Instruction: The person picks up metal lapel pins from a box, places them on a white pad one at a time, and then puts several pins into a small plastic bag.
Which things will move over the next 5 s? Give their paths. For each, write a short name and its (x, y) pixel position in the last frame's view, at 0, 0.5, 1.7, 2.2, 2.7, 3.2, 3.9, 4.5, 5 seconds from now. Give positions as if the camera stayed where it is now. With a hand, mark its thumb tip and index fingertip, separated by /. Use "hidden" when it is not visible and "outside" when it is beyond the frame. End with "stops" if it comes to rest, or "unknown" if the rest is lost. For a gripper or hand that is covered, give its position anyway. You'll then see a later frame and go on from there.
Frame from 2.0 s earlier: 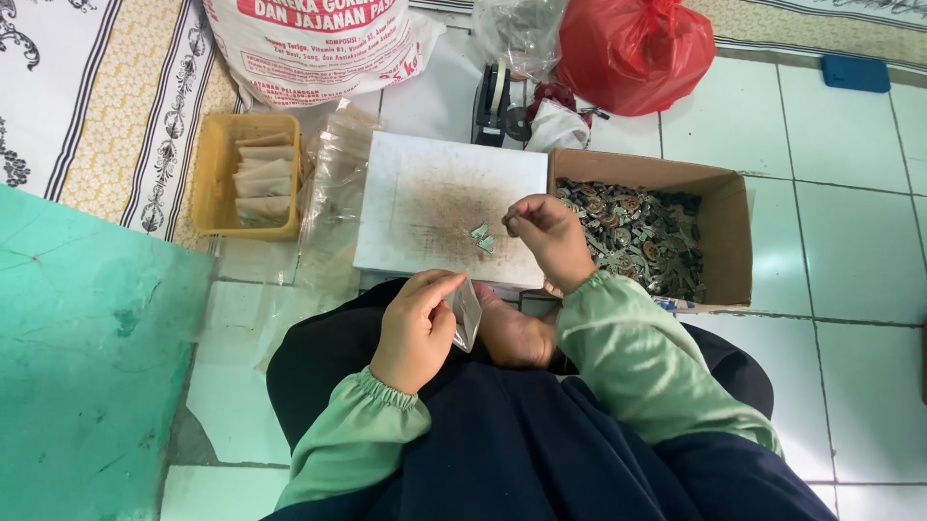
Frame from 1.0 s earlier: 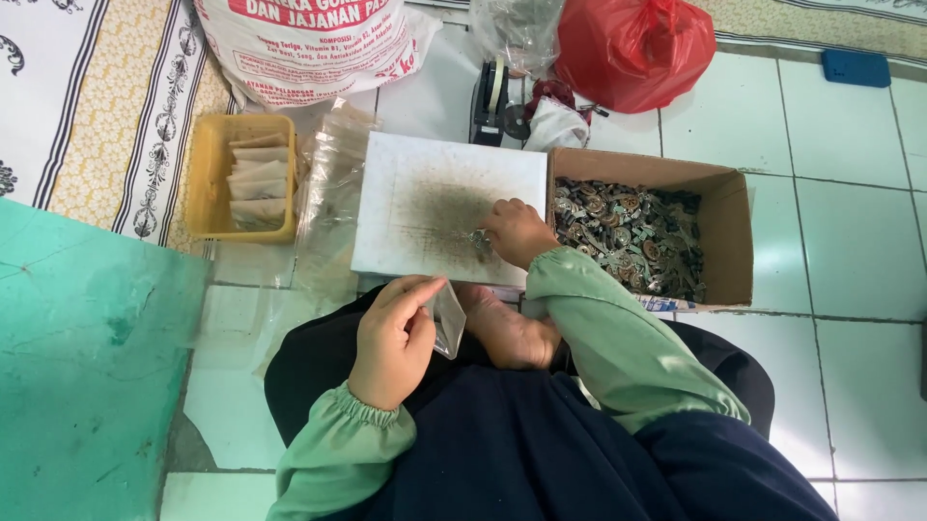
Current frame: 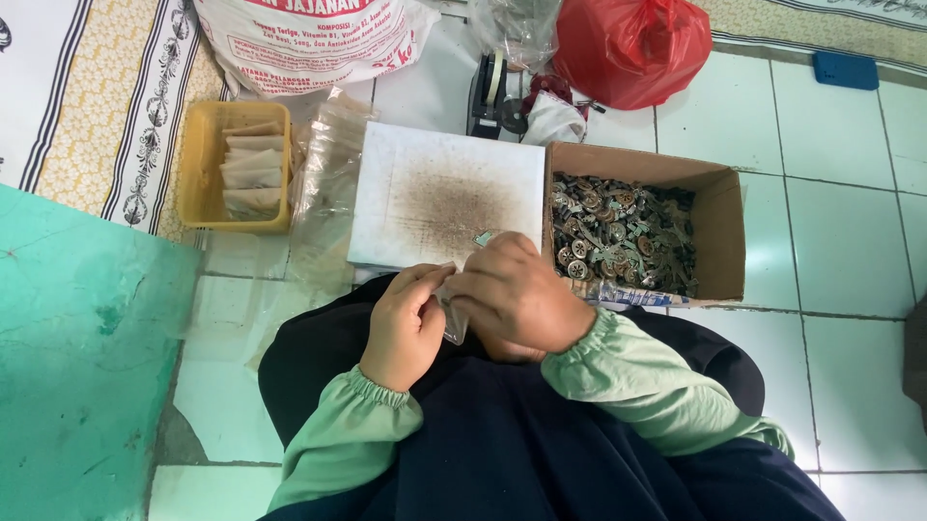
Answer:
small clear plastic bag: (453, 318) (454, 334) (519, 319) (572, 310) (582, 309) (544, 209) (504, 247) (496, 243) (494, 248)
left hand: (429, 298)/(455, 271) (427, 325)/(453, 290) (487, 318)/(509, 290) (478, 305)/(503, 274) (544, 289)/(545, 297) (517, 183)/(530, 176) (486, 251)/(498, 246) (495, 245)/(497, 213) (493, 250)/(497, 216)
right hand: (450, 295)/(449, 283) (490, 256)/(491, 241) (535, 362)/(534, 332) (582, 345)/(584, 340) (613, 328)/(649, 245) (575, 203)/(574, 194) (530, 269)/(526, 262) (498, 256)/(510, 216) (499, 260)/(506, 219)

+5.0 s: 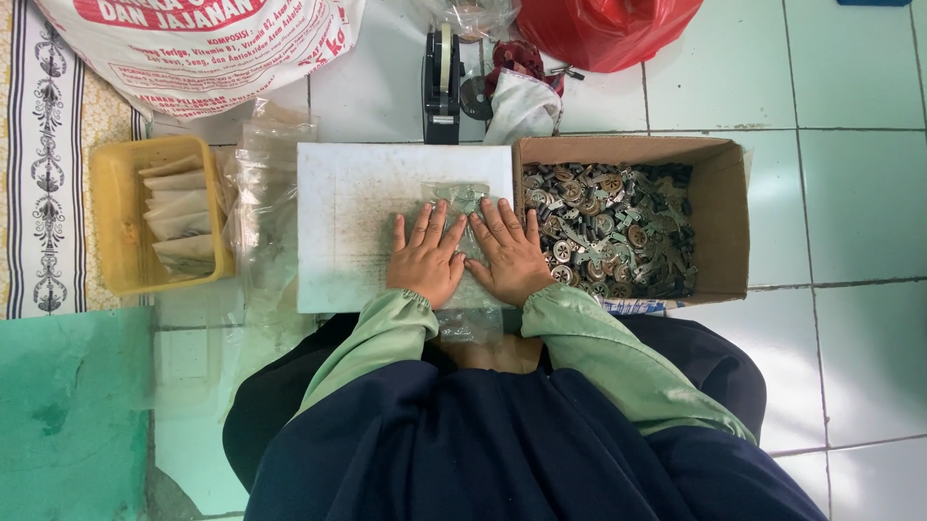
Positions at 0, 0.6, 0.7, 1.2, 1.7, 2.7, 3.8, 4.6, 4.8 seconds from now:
left hand: (461, 258)/(462, 216) (462, 260)/(463, 219) (462, 261)/(461, 219) (438, 311)/(455, 285) (432, 316)/(450, 300) (438, 309)/(443, 296) (445, 310)/(448, 300) (445, 290)/(438, 289) (445, 286)/(439, 280)
right hand: (469, 266)/(473, 217) (483, 322)/(475, 274) (484, 323)/(477, 272) (483, 319)/(474, 269) (497, 313)/(482, 302) (447, 330)/(442, 326) (483, 331)/(485, 309) (496, 286)/(499, 274) (498, 284)/(503, 262)

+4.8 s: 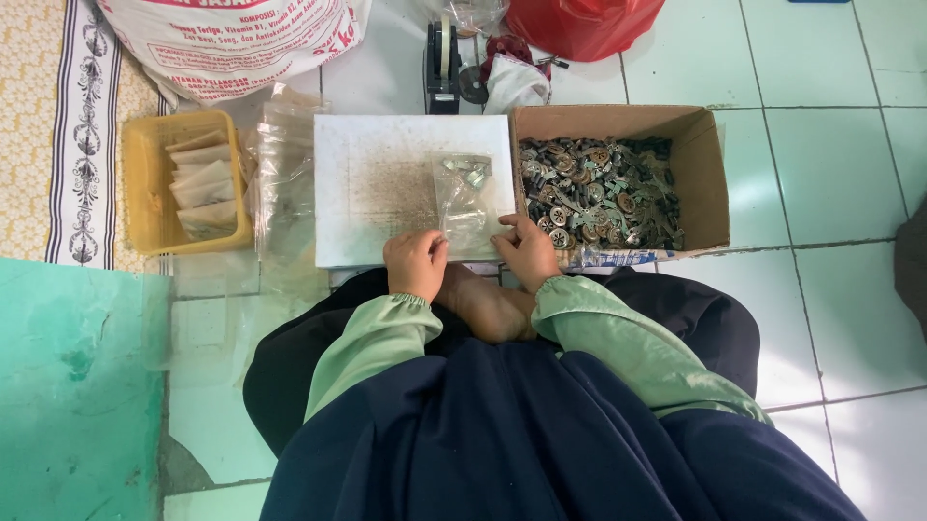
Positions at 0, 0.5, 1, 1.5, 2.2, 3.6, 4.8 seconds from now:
small clear plastic bag: (465, 203) (466, 202) (467, 205) (468, 208) (467, 209) (469, 212) (469, 225)
left hand: (449, 244)/(443, 236) (453, 249)/(457, 237) (462, 260)/(460, 256) (465, 262)/(462, 259) (460, 260)/(460, 254) (473, 252)/(470, 253) (457, 253)/(456, 241)
right hand: (497, 243)/(502, 224) (495, 249)/(503, 234) (496, 249)/(500, 236) (494, 264)/(490, 248) (498, 258)/(493, 252) (494, 244)/(494, 244) (500, 247)/(499, 231)

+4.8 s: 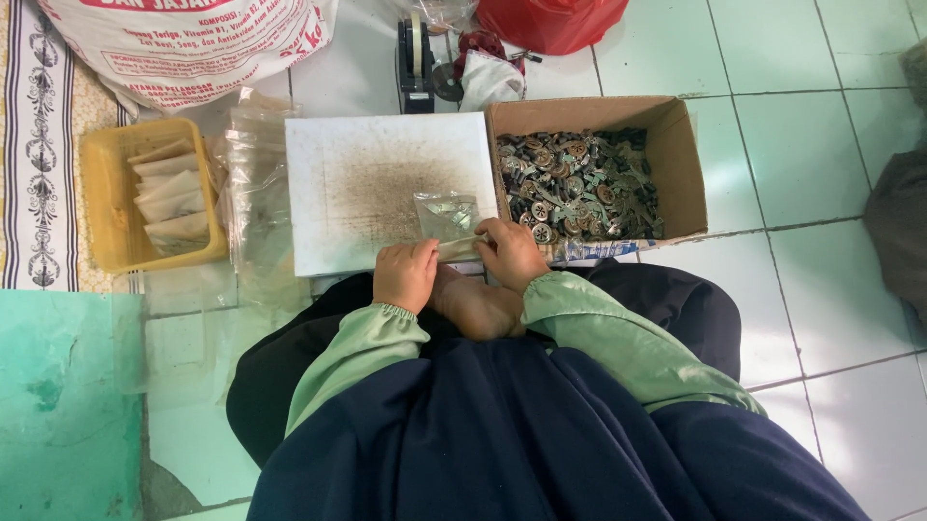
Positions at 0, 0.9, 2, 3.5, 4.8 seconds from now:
left hand: (438, 255)/(435, 243) (451, 262)/(443, 256) (439, 246)/(437, 240) (445, 246)/(451, 252) (445, 247)/(454, 249)

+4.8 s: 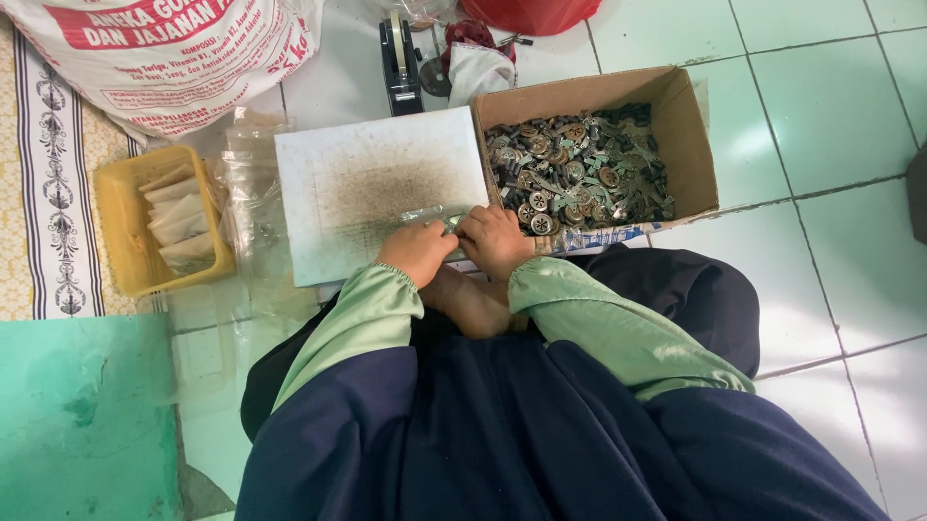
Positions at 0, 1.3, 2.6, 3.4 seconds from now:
small clear plastic bag: (439, 223) (429, 229) (438, 239) (440, 245)
left hand: (434, 245)/(444, 247) (427, 260)/(421, 254) (449, 266)/(446, 267) (436, 255)/(445, 270)
right hand: (456, 244)/(467, 235) (437, 237)/(444, 244) (440, 237)/(435, 229) (454, 233)/(451, 231)

